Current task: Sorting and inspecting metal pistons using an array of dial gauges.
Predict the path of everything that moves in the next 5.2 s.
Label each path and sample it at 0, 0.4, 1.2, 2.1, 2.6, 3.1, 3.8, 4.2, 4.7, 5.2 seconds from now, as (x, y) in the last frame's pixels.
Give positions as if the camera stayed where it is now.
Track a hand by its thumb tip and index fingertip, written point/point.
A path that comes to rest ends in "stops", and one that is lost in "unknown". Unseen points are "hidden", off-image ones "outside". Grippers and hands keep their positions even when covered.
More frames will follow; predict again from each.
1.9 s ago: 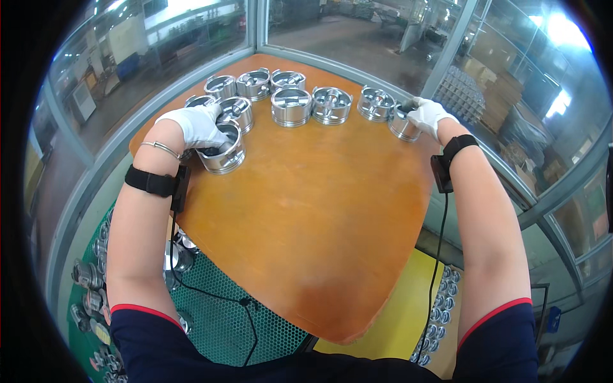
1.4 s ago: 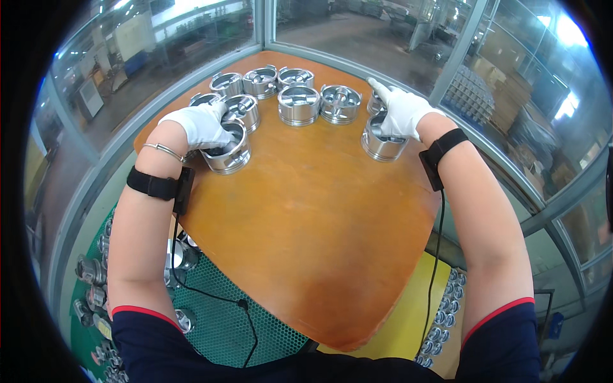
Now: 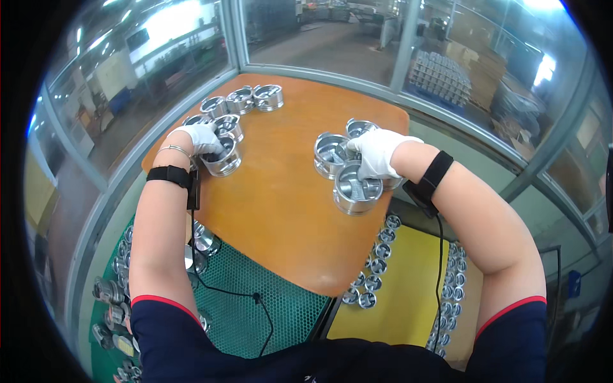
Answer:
bunch of four metal pistons: (216, 141) (238, 168) (365, 329) (345, 327) stops
bunch of four metal pistons: (356, 165) (399, 202) (446, 331) (429, 297) (411, 243) (411, 237) stops
bunch of three metal pistons: (240, 101) (240, 101) (240, 101) (240, 101) (240, 101) (240, 101) (240, 101) (258, 111) (254, 123) (284, 132)
orange divider board: (280, 172) (280, 172) (280, 172) hidden hidden hidden (340, 180) (390, 202) (417, 201) (464, 220)
left hand: (220, 151)/(217, 139) (247, 177)/(239, 166) (371, 335)/(367, 325) (346, 340)/(347, 327) (347, 334)/(344, 326) (353, 326)/(351, 317) (281, 273)/(280, 249) (236, 127)/(226, 103) (262, 122)/(250, 121) (305, 137)/(303, 120)
right hand: (365, 177)/(350, 154) (417, 215)/(403, 196) (450, 333)/(451, 327) (429, 299)/(429, 292) (412, 243)/(411, 236) (410, 248)/(418, 236) (350, 241)/(337, 260) (424, 268)/(409, 270) (435, 294)/(420, 287) (430, 293)/(425, 277)

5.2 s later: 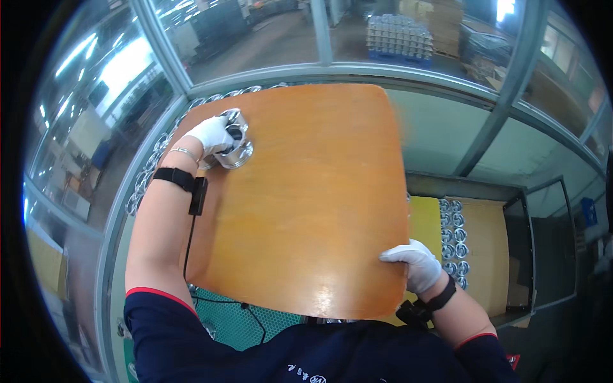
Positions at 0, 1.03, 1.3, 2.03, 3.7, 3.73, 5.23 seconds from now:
bunch of three metal pistons: (228, 144) hidden hidden (476, 276) (289, 345) (289, 343) (371, 304)
orange divider board: (302, 191) (468, 223) (558, 257) (574, 302) (570, 285) stops
bunch of four metal pistons: hidden hidden hidden hidden (239, 237) (239, 237) (405, 249)
left hand: (231, 146)/(230, 130) (153, 203)/(151, 158) unknown
right hand: (383, 267)/(372, 250) (541, 350)/(543, 350) unknown

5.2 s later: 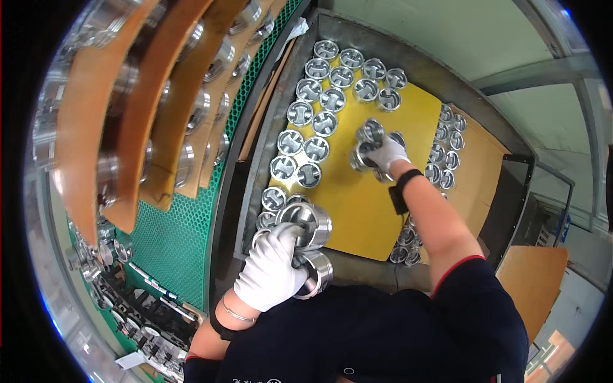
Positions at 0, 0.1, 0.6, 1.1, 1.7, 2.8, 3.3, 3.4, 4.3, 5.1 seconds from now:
bunch of three metal pistons: (299, 247) (300, 246) (319, 228) (346, 190) (342, 172) stops
bunch of four metal pistons: (377, 150) (370, 136) (362, 127) stops
metal piston: hidden hidden hidden hidden hidden hidden (63, 257) (195, 377) (352, 205) (356, 195)
bunch of four metal pistons: (47, 112) (47, 112) (47, 112) (47, 112) (47, 112) (47, 112) (47, 112) (47, 112) (54, 93) (40, 197)
left hand: (302, 270)/(299, 231) (304, 267)/(301, 231) (328, 240)/(329, 222) (348, 200)/(365, 190) (330, 193)/(342, 184) unknown
right hand: (368, 155)/(378, 143) (360, 142)/(369, 131) (363, 144)/(375, 127) (367, 196)/(368, 186) (370, 180)/(372, 166) (388, 201)/(390, 192) (346, 255)/(338, 218) (330, 285)/(309, 227) (359, 200)/(367, 192) (399, 228)/(400, 221)

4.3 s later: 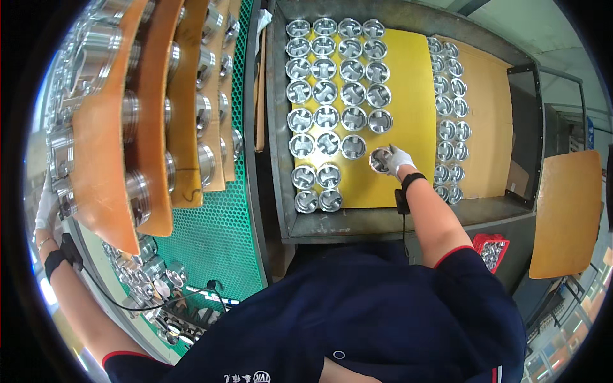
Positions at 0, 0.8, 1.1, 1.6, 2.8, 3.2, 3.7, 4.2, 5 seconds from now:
metal piston: (381, 160) (382, 148) (382, 148) (382, 148) (382, 148) hidden hidden hidden hidden
bunch of four metal pistons: (62, 168) (79, 255) (190, 340) (370, 194) (363, 200) (363, 200) hidden hidden hidden
metal piston: hidden hidden hidden hidden hidden outside (256, 366) outside (234, 378)
left hand: (60, 178)/(54, 157) (81, 258)/(69, 237) (198, 354)/(172, 306) (371, 200)/(363, 185) outside outside (269, 355)/(262, 357) outside (253, 349)/(224, 350)
right hand: (387, 154)/(393, 145) (434, 170)/(433, 163) (451, 172)/(450, 166) (486, 214)/(487, 201) (401, 225)/(390, 213) (333, 304)/(318, 296) (258, 346)/(244, 341) (254, 381)/(237, 380) (258, 349)/(237, 327)

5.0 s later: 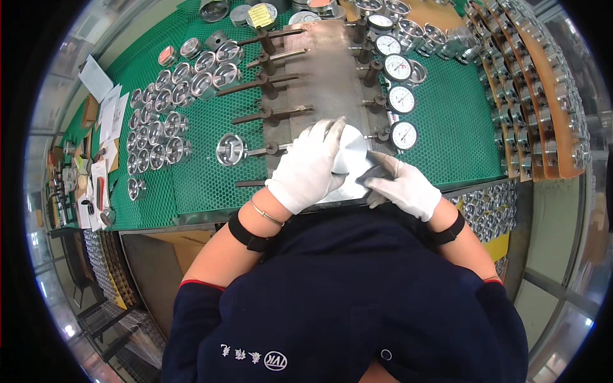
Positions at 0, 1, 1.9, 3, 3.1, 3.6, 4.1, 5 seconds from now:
metal piston: (346, 150) (349, 135) (349, 134) (350, 134) (351, 136) (349, 134) (434, 156) hidden
metal piston: (231, 150) (231, 150) (231, 150) (231, 150) (231, 150) (231, 150) (218, 159) (197, 175)
left hand: (340, 174)/(342, 123) (340, 159)/(343, 106) (340, 158)/(341, 107) (340, 160)/(343, 112) (340, 161)/(346, 113) (343, 159)/(345, 112) (299, 146)/(311, 114) (199, 174)/(200, 171)
right hand: (368, 189)/(374, 149) (359, 181)/(364, 146) (357, 182)/(364, 146) (358, 183)/(364, 149) (358, 185)/(365, 149) (358, 184)/(363, 150) (409, 153)/(400, 126) (538, 97)/(544, 87)

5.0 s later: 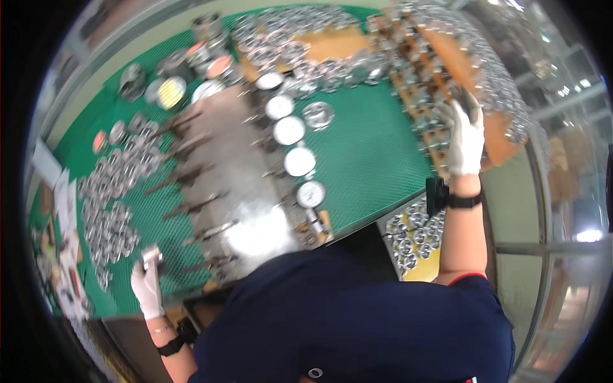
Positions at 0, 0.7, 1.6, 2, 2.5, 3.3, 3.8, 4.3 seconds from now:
metal piston: (151, 257) (265, 226) (265, 205) (264, 205) (360, 146) hidden hidden hidden
bunch of four metal pistons: (119, 226) (119, 226) (119, 226) (119, 226) (119, 226) (119, 226) (124, 222) (156, 202)
left hand: (152, 257)/(153, 254) (259, 245)/(249, 201) (267, 224)/(251, 178) (267, 224)/(249, 178) (212, 230)/(215, 202) (132, 252)/(117, 239) (133, 223)/(127, 215) (161, 199)/(155, 187)
right hand: (455, 103)/(462, 88) (275, 244)/(263, 193) (285, 244)/(288, 209) (284, 242)/(280, 215) (379, 137)/(365, 130) (394, 145)/(394, 140) (410, 202)/(412, 196) (396, 188)/(398, 178)

